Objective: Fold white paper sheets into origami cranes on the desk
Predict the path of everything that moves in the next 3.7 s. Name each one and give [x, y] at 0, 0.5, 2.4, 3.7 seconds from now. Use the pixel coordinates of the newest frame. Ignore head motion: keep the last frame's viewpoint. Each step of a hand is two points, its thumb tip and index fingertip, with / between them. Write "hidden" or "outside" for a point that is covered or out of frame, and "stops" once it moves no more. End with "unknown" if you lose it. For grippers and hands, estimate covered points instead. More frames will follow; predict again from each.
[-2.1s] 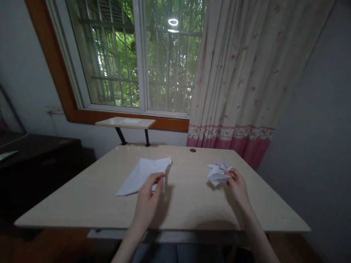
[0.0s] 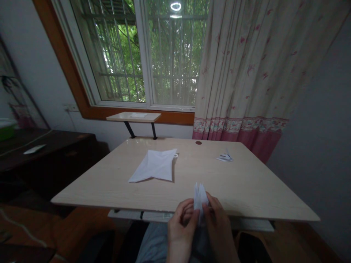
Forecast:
white origami paper crane: [200, 203] [200, 203] [209, 210] [200, 202]
left hand: [200, 210]/[194, 203] [201, 213]/[195, 210] [196, 256]/[212, 244] [193, 206]/[195, 214]
right hand: [206, 204]/[203, 196] [201, 219]/[201, 201] [220, 198]/[209, 196] [201, 209]/[202, 215]

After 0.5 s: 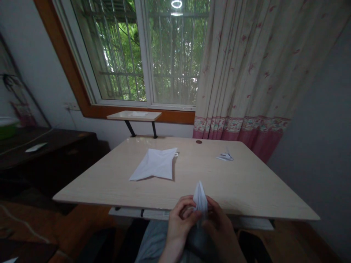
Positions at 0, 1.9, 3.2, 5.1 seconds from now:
white origami paper crane: [200, 202] [209, 208] [201, 200] [200, 230]
left hand: [201, 211]/[195, 209] [196, 254]/[212, 242] [193, 204]/[195, 213] [189, 226]/[188, 216]
right hand: [201, 218]/[201, 199] [220, 197]/[209, 194] [201, 207]/[202, 213] [207, 230]/[204, 215]

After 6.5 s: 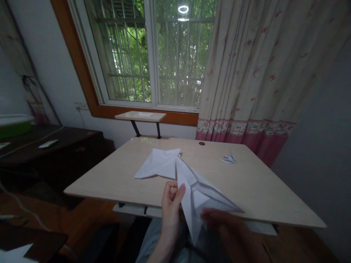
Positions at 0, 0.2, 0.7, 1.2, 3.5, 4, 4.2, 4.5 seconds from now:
white origami paper crane: [199, 196] [207, 202] [161, 151] [166, 162] [162, 163] stops
white origami paper crane: [229, 159] [229, 159] [229, 159] [229, 159] [203, 208] [208, 221] [207, 221] [209, 206]
left hand: [186, 184]/[181, 191] [182, 182]/[187, 182] [157, 147]/[156, 147] [161, 162]/[164, 159] [198, 205]/[197, 200] [207, 218]/[210, 214] [202, 208]/[200, 208] [205, 210]/[204, 207]
right hand: [217, 221]/[208, 208] [189, 199]/[190, 177] [157, 164]/[159, 151] [206, 155]/[203, 150] unknown

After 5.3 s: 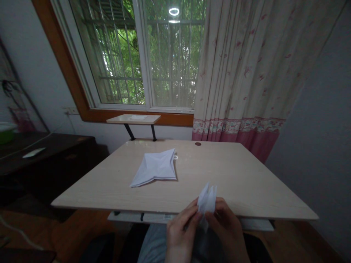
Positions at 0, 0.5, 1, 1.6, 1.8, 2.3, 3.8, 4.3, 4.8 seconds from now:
white origami paper crane: [207, 205] [207, 209] [210, 221] [202, 207] [203, 204] [201, 214] [204, 231] [206, 242] [209, 227]
left hand: [199, 214]/[201, 208] [197, 215]/[200, 210] [202, 228]/[207, 225] [197, 210]/[192, 200] [201, 213]/[199, 208] [204, 226]/[200, 216] [194, 225]/[203, 225] outside [188, 228]/[195, 227]
right hand: [208, 213]/[208, 215] [217, 206]/[213, 205] [214, 203]/[207, 200] [205, 204]/[205, 200] [204, 212]/[203, 200] [204, 222]/[201, 206] [212, 231]/[204, 232] unknown

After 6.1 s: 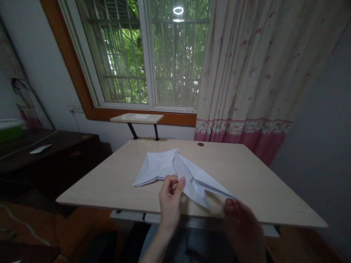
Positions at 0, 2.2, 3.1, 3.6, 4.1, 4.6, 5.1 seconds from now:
white origami paper crane: [196, 181] [194, 166] [193, 164] [200, 165] [176, 152] [164, 173] [155, 167]
left hand: [185, 178]/[182, 184] [184, 166]/[186, 167] [187, 152]/[184, 162] [187, 154]/[186, 164] [163, 145]/[162, 144] [149, 168]/[145, 163] [139, 163]/[139, 162]
right hand: [240, 205]/[223, 207] [196, 176]/[198, 167] unknown

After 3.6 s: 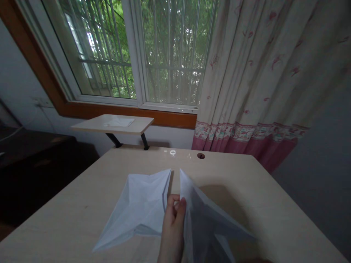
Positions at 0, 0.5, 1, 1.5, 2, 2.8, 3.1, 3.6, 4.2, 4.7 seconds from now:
white origami paper crane: [207, 221] [167, 200] [152, 209] [141, 194] [131, 184] stops
left hand: [185, 198]/[183, 207] [145, 189]/[146, 178] [131, 202]/[127, 191] [119, 189]/[121, 184] [128, 175]/[119, 163] [184, 232]/[186, 209] stops

